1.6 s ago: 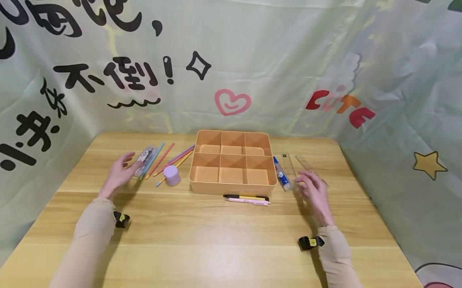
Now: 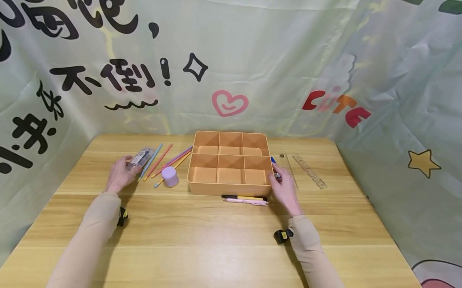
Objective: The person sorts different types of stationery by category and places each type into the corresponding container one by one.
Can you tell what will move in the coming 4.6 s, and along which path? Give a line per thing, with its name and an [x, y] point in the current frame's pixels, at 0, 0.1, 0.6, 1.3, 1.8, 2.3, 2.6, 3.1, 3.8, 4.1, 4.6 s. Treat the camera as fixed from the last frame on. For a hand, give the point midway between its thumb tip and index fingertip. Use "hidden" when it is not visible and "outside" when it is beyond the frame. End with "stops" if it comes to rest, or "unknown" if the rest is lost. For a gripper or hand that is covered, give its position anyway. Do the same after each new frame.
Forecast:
clear correction tape dispenser: [139, 158] [138, 157] [131, 148] [154, 139] [173, 137] [190, 137] [197, 142] [201, 145] stops
left hand: [138, 162] [136, 162] [128, 150] [151, 140] [167, 138] [187, 137] [193, 140] [200, 143] stops

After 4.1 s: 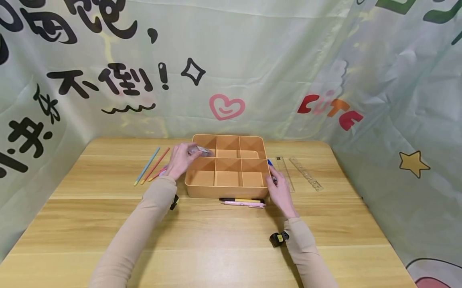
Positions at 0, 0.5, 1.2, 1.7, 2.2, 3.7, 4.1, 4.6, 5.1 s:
left hand: [202, 148] [199, 148] [193, 157] [196, 166] stops
right hand: [273, 170] [272, 170] [272, 169] [281, 166] [281, 168] [276, 172] [276, 172] [277, 167] [280, 159]

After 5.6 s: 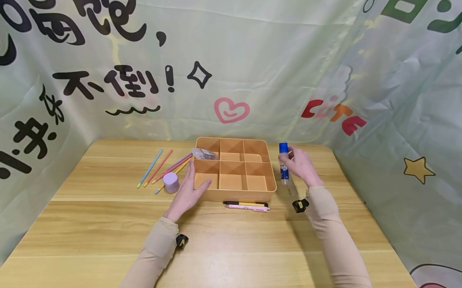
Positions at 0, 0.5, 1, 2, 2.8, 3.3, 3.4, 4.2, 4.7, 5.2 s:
glue bottle with blue cap: [284, 163] [282, 156] [274, 148] [248, 144] [239, 153] [237, 157] stops
right hand: [286, 155] [285, 147] [278, 139] [257, 139] [244, 154] [243, 159] [243, 159] [238, 159] stops

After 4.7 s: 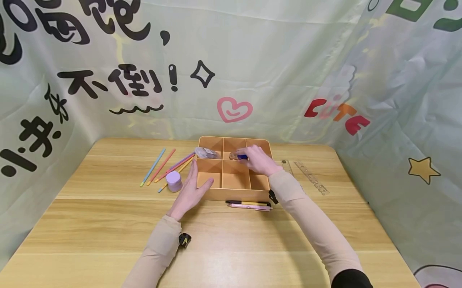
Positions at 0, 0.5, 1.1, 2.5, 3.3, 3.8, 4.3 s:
clear ruler with small black label: [288, 169] [288, 169] [288, 169] [288, 169] [288, 169] [298, 176] [297, 176]
right hand: [238, 158] [238, 157] [238, 158] [293, 171] [300, 186] [302, 190] [301, 192]

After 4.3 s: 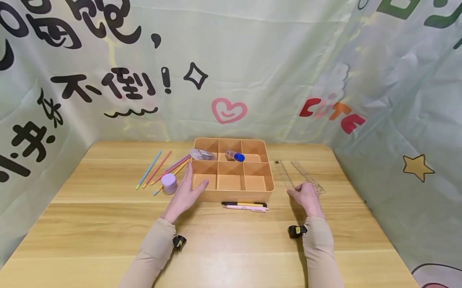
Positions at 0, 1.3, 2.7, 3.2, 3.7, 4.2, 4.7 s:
clear ruler with small black label: [285, 177] [283, 178] [296, 149] [290, 147] [285, 148] [276, 149] [267, 150]
right hand: [297, 192] [298, 195] [306, 171] [306, 166] [301, 162] [295, 152] [287, 148]

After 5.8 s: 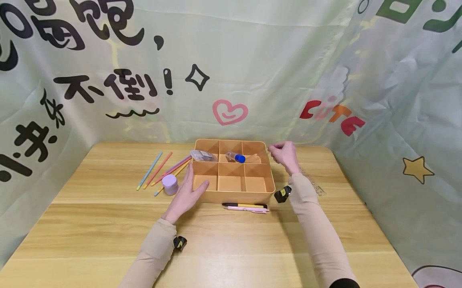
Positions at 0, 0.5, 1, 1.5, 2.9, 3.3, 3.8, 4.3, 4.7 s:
right hand: [273, 149] [273, 152] [273, 152] [272, 153] [296, 156] [302, 162] [310, 173] [320, 188] [324, 192]

